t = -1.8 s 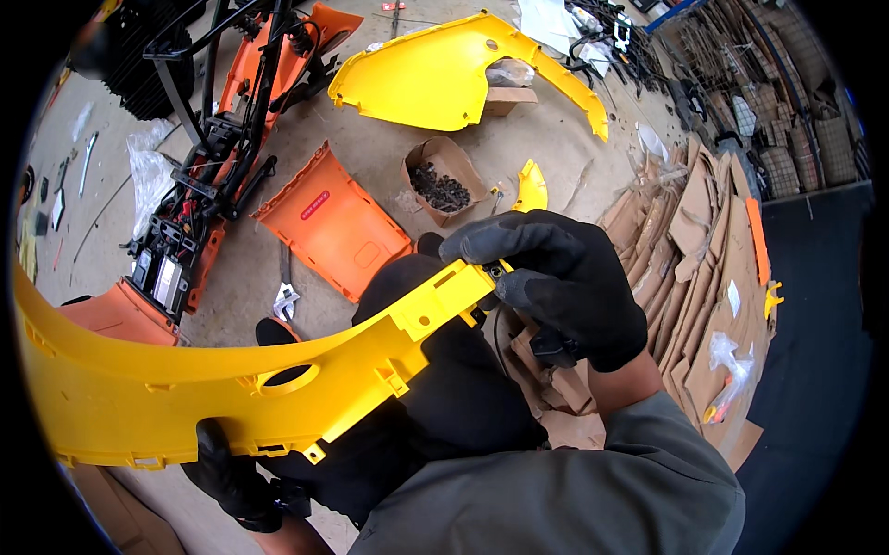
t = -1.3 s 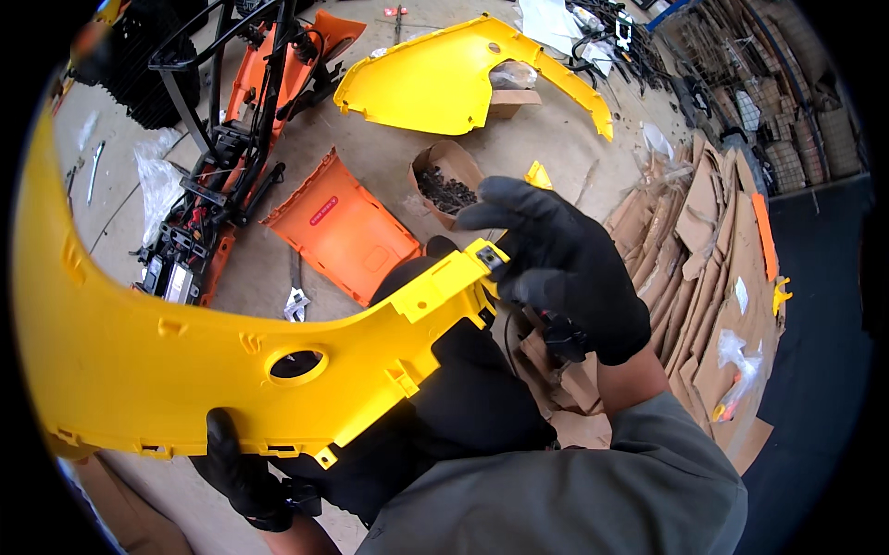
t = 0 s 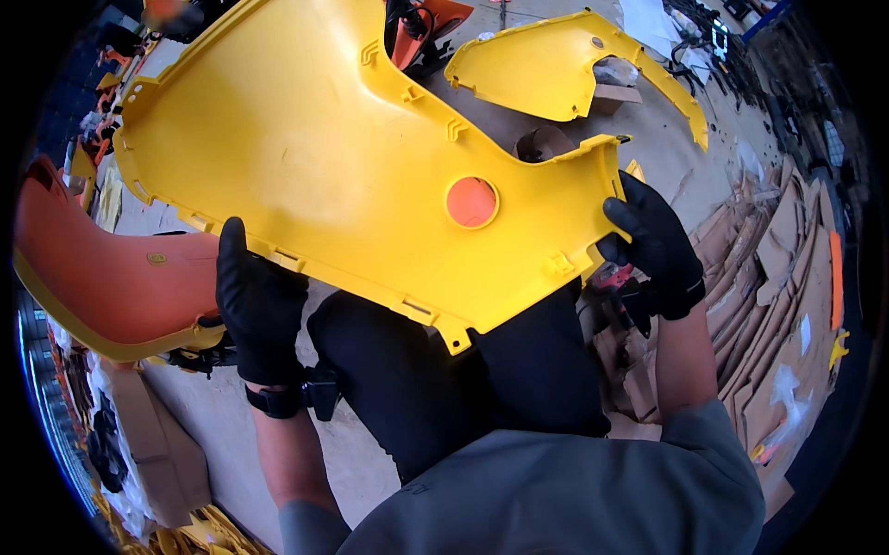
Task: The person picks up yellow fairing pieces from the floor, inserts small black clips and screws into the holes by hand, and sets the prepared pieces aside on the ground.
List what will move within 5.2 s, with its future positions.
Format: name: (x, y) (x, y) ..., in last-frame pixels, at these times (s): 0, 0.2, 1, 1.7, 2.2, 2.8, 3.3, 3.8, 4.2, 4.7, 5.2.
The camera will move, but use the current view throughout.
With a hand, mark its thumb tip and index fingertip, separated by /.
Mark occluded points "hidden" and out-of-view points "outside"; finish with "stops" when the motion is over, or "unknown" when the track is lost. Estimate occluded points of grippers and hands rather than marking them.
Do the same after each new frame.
large yellow fairing panel with round hole: (347, 166) (340, 159) (310, 116) (306, 128) (314, 146) (306, 166) (294, 170) (306, 185) stops
small black metal clip: (624, 139) (621, 132) hidden hidden (541, 147) (471, 153) (434, 137) (429, 146) stops
left hand: (267, 256)/(253, 209) (281, 250)/(260, 204) (305, 203)/(321, 183) (301, 202)/(320, 189) (277, 208)/(293, 199) (275, 219)/(285, 212) (264, 210)/(273, 203) (276, 222)/(281, 216) (276, 239)/(286, 231) (299, 247)/(313, 239) (337, 232)/(352, 225)
right hand: (607, 198)/(586, 183) (606, 188)/(584, 177) (602, 153)/(582, 144) (604, 150)/(577, 152) (595, 157)/(573, 155) (596, 201)/(586, 203) (607, 234)/(599, 237) (597, 220)/(593, 222) (591, 201)/(587, 203) (625, 215)/(624, 218) (607, 214)/(607, 217)

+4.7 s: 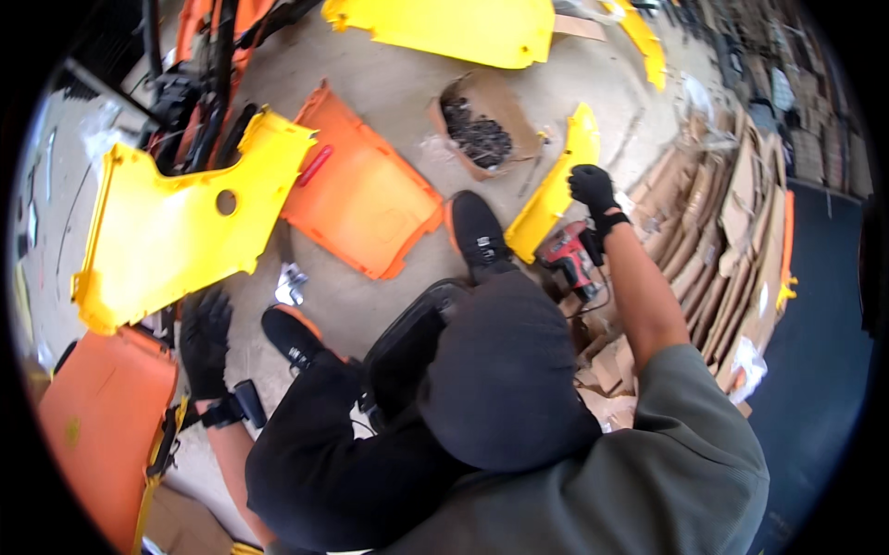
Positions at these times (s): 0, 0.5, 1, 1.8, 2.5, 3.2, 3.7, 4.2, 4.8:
large yellow fairing panel with round hole: (169, 225) (169, 225) (169, 225) (172, 236) (180, 245) (182, 244) (182, 243) (185, 241) (194, 231)
small black metal clip: (314, 135) (314, 135) (314, 135) (319, 131) (338, 168) (340, 169) (342, 168) (350, 164) (361, 158)
left hand: (191, 303)/(202, 283) (226, 279)/(241, 259) (234, 273)/(250, 263) (241, 255)/(261, 253) (261, 264)/(274, 257) (259, 262)/(276, 257) (262, 262)/(274, 256) (253, 261)/(266, 252) (237, 256)/(250, 243)
right hand: (574, 169)/(571, 171) (551, 167)/(550, 170) (572, 114)/(565, 115) (558, 64)/(546, 69) (535, 104)/(529, 108) (508, 139)/(512, 136) (499, 135)/(511, 126) (500, 133)/(505, 131) (508, 141)/(511, 142)

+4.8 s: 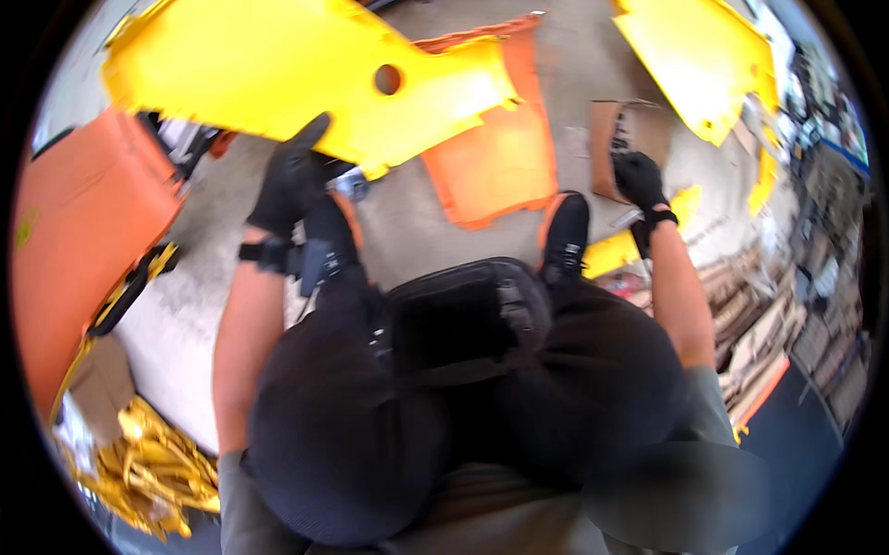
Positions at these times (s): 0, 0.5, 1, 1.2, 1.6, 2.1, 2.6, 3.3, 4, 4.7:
small black metal clip: (515, 100) (504, 101) (500, 101) (477, 99) (458, 95) (478, 97) (508, 101) stops
small black metal clip: hidden hidden hidden hidden (643, 185) hidden hidden (436, 205) stops
left hand: (317, 122)/(334, 115) (304, 129)/(319, 116) (300, 135)/(318, 119) (301, 152)/(305, 124) (289, 155)/(290, 124) (296, 169)/(308, 148) (394, 219)/(402, 198) (429, 219)/(434, 205) (432, 213)/(431, 210) (430, 207)/(430, 213)
right hand: (619, 164)/(619, 165) (618, 139)/(622, 131) (637, 143)/(633, 149) (688, 159)/(682, 163) (642, 189)/(645, 187) (667, 183)/(667, 189) (493, 202)/(488, 193) (450, 195)/(443, 198) (444, 199)/(439, 194) (448, 206)/(442, 195)

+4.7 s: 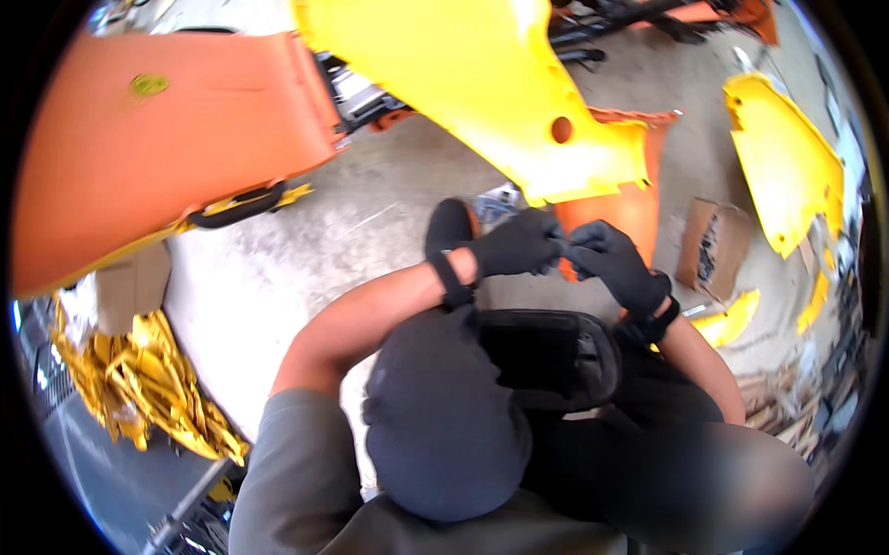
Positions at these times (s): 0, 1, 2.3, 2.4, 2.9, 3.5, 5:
small black metal clip: (564, 246) (563, 247) (564, 244) (565, 244) (560, 243) (547, 235) (544, 240)
left hand: (561, 247)/(558, 252) (555, 246)/(555, 253) (560, 245)/(558, 252) (560, 245)/(558, 253) (552, 245)/(553, 251) (538, 235)/(539, 241) (536, 235)/(535, 242)
right hand: (577, 251)/(572, 241) (569, 261)/(567, 247) (571, 259)/(568, 245) (571, 259)/(568, 246) (568, 258)/(564, 245) (552, 252)/(556, 238) (550, 252)/(556, 237)

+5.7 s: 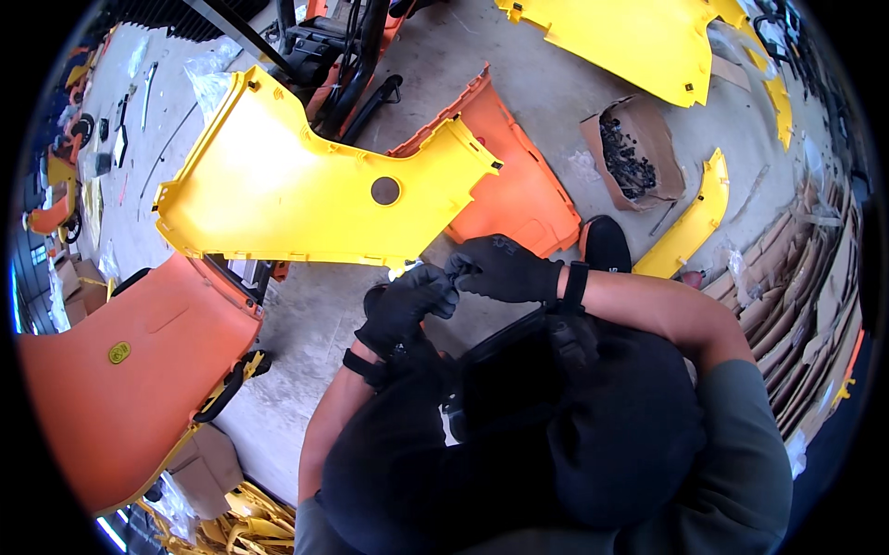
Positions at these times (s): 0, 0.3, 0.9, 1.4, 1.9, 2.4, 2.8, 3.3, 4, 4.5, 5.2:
left hand: (441, 281)/(447, 284) (445, 283)/(451, 286) (455, 291)/(453, 266) (459, 289)/(456, 270) (463, 283)/(458, 267) (467, 286)/(464, 268) (469, 291)/(462, 290) (469, 291)/(471, 277) (464, 287)/(461, 267) stops
right hand: (464, 282)/(460, 271) (466, 288)/(466, 276) (453, 273)/(464, 281) (460, 276)/(472, 286) (466, 267)/(476, 282) (462, 284)/(481, 285) (462, 286)/(486, 291) (465, 277)/(481, 286) (462, 266)/(470, 276) stops

